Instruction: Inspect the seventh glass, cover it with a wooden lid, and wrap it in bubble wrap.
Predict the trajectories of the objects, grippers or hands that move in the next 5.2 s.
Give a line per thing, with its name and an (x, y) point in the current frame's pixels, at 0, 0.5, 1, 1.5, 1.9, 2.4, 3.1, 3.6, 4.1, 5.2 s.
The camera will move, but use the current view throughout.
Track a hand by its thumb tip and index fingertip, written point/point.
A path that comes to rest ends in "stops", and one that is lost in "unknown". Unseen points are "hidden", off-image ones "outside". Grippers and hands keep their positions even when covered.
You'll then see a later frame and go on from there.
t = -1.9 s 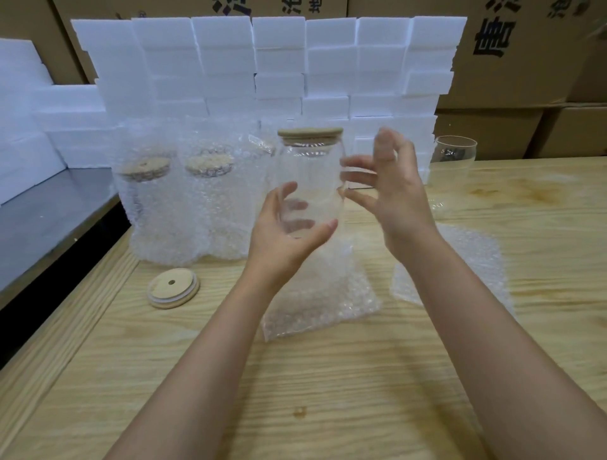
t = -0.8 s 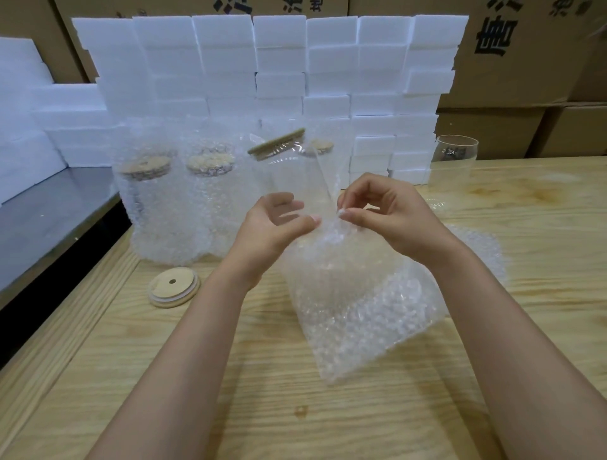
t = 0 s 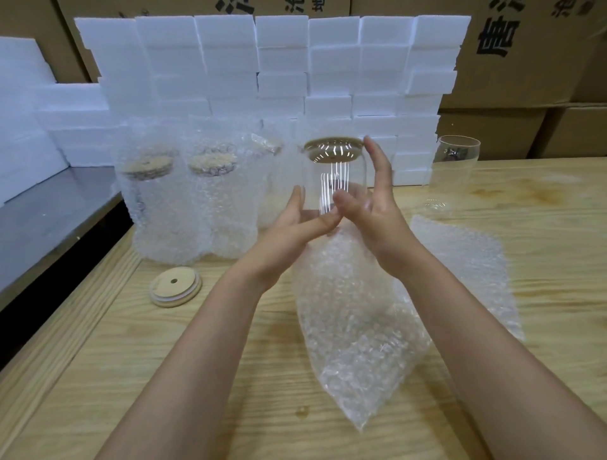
clear glass with wooden lid: (334, 190) (377, 171) (362, 178) (336, 196) (333, 209) (329, 228) (322, 236) (314, 235) (312, 240) (310, 241)
bubble wrap pouch: (358, 318) (366, 284) (324, 261) (316, 253) (320, 253) (325, 252) (319, 252) (310, 242) (309, 243) (306, 233)
left hand: (342, 211)/(302, 186) (315, 242)/(317, 239) (321, 230)/(316, 198) (340, 235)/(319, 195) (341, 236)/(321, 191) (337, 247)/(319, 193) (286, 195)/(287, 211) (269, 193)/(272, 189) (351, 207)/(341, 194) (264, 168)/(238, 176)
right hand: (326, 187)/(359, 137) (360, 167)/(406, 116) (339, 176)/(389, 121) (325, 197)/(362, 150) (341, 195)/(337, 156) (356, 202)/(328, 166) (332, 187)/(325, 182) (359, 206)/(337, 186) (354, 182)/(354, 181) (357, 173)/(350, 171)

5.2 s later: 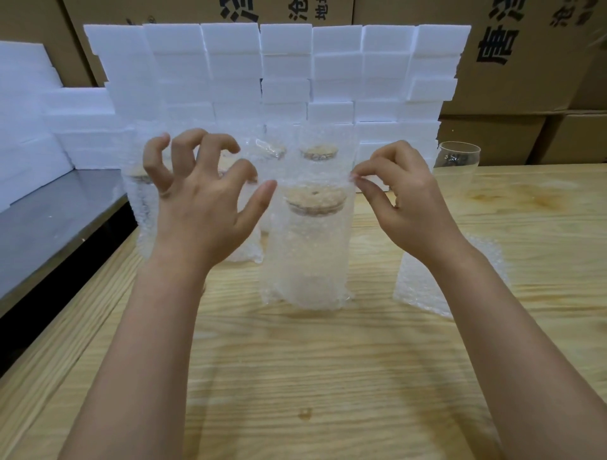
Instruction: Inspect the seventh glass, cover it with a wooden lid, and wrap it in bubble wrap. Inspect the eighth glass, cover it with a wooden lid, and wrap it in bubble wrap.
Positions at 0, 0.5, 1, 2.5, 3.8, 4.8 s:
clear glass with wooden lid: (313, 245) (316, 247) (327, 234) (315, 238) (277, 206) (277, 205)
bubble wrap pouch: (309, 237) (311, 236) (322, 229) (318, 229) (279, 199) (278, 199)
left hand: (269, 173)/(243, 181) (319, 266)/(301, 226) (321, 214)/(291, 192) (318, 253)/(322, 229) (255, 235)/(269, 254) (264, 237)/(276, 256)
right hand: (360, 178)/(353, 177) (363, 168)/(367, 157) (327, 219)/(324, 201) (307, 276)/(298, 234) (259, 220)/(317, 191) (419, 179)/(459, 174)

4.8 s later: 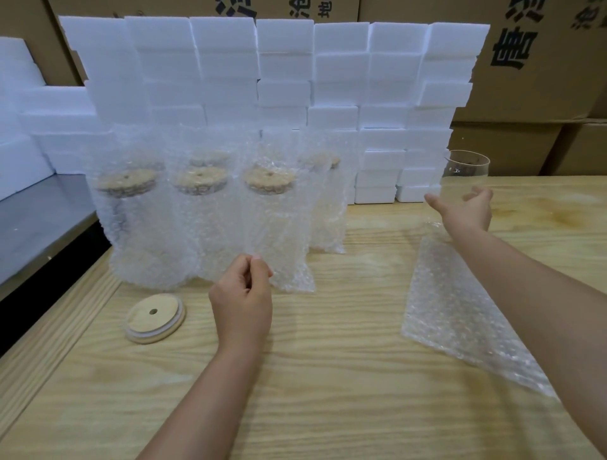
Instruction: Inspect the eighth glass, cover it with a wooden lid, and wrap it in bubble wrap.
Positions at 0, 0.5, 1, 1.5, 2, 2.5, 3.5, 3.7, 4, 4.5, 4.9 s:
clear glass without lid: (460, 193) (383, 220) (302, 254) (314, 271) (311, 271) (320, 281) (317, 274) (319, 277) (323, 278) (327, 281) (319, 279)
left hand: (254, 259)/(267, 282) (268, 257)/(271, 258) (329, 299)/(287, 232) (340, 309)/(294, 242) (330, 298)/(291, 238) (347, 305)/(302, 237) (339, 301)/(295, 235) (348, 306)/(299, 235) (351, 312)/(303, 241) (351, 309)/(306, 242) (348, 307)/(299, 236)
right hand: (429, 192)/(473, 188) (332, 226)/(399, 202) (265, 290)/(329, 237) (319, 311)/(332, 244) (297, 310)/(310, 235) (290, 236)/(318, 241) (304, 317)/(304, 228) (332, 317)/(312, 228) (347, 261)/(319, 239) (284, 261)/(328, 237) (295, 332)/(310, 230)

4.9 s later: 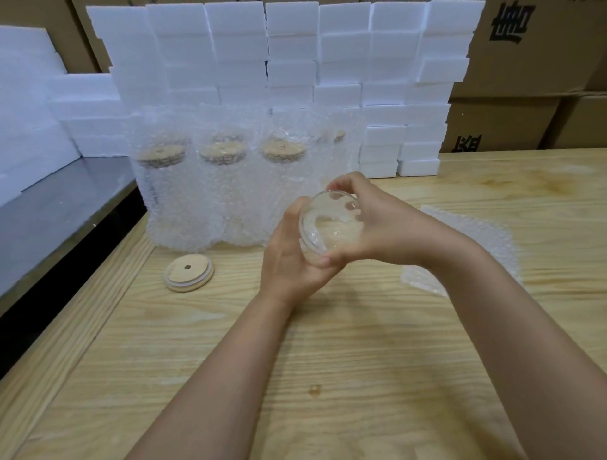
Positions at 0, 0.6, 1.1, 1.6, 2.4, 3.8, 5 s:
clear glass without lid: (331, 226) (344, 209) (362, 220) (359, 229) (374, 226) (365, 224) (372, 207)
left hand: (354, 253)/(312, 196) (354, 231)/(300, 175) (383, 251)/(345, 194) (366, 222)/(353, 208) (364, 244)/(347, 198) (366, 214)/(344, 201) (399, 247)/(332, 197)
right hand: (313, 264)/(322, 189) (346, 234)/(354, 188) (379, 203)/(337, 209) (375, 204)/(331, 217) (394, 203)/(339, 224) (388, 206)/(344, 212) (382, 199)/(364, 198)

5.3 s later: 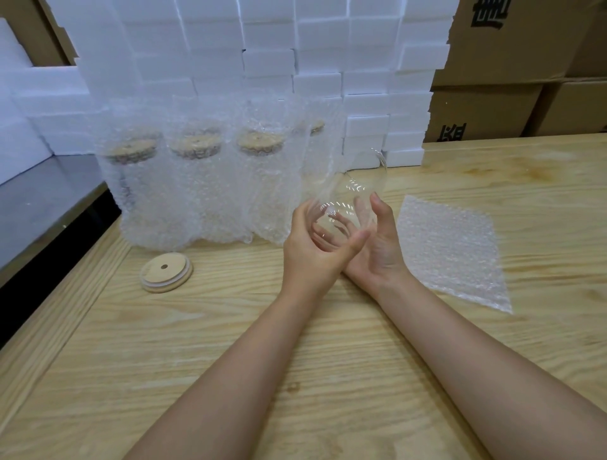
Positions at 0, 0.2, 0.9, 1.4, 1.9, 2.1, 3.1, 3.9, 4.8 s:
left hand: (370, 234)/(321, 200) (371, 238)/(312, 193) (383, 250)/(327, 186) (370, 239)/(327, 201) (372, 249)/(321, 187) (373, 252)/(329, 187) (369, 241)/(322, 197) (327, 211)/(329, 195) (345, 218)/(307, 181)
right hand: (363, 195)/(348, 184) (362, 191)/(340, 194) (379, 196)/(349, 192) (378, 197)/(347, 187) (379, 188)/(359, 190) (362, 191)/(358, 197) (379, 180)/(365, 183) (373, 196)/(340, 188) (353, 192)/(357, 183)

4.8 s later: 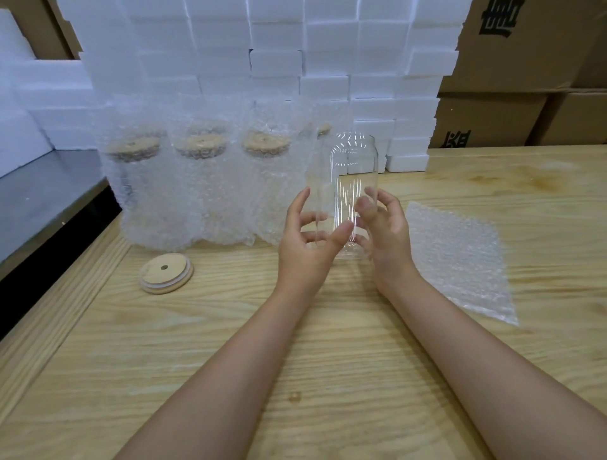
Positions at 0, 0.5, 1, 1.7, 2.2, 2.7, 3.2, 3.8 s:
clear glass without lid: (348, 194) (348, 196) (346, 197) (349, 198) (346, 200) (350, 202) (353, 209) (348, 208)
left hand: (352, 224)/(313, 185) (332, 214)/(331, 210) (349, 219)/(319, 190) (311, 207)/(319, 203) (344, 211)/(324, 205) (350, 219)/(319, 192) (341, 216)/(333, 204) (343, 221)/(313, 190)
right hand: (361, 198)/(363, 188) (371, 195)/(354, 186) (383, 189)/(369, 193) (373, 189)/(346, 199) (377, 190)/(352, 198) (350, 193)/(363, 181) (375, 197)/(366, 181) (348, 196)/(386, 166)

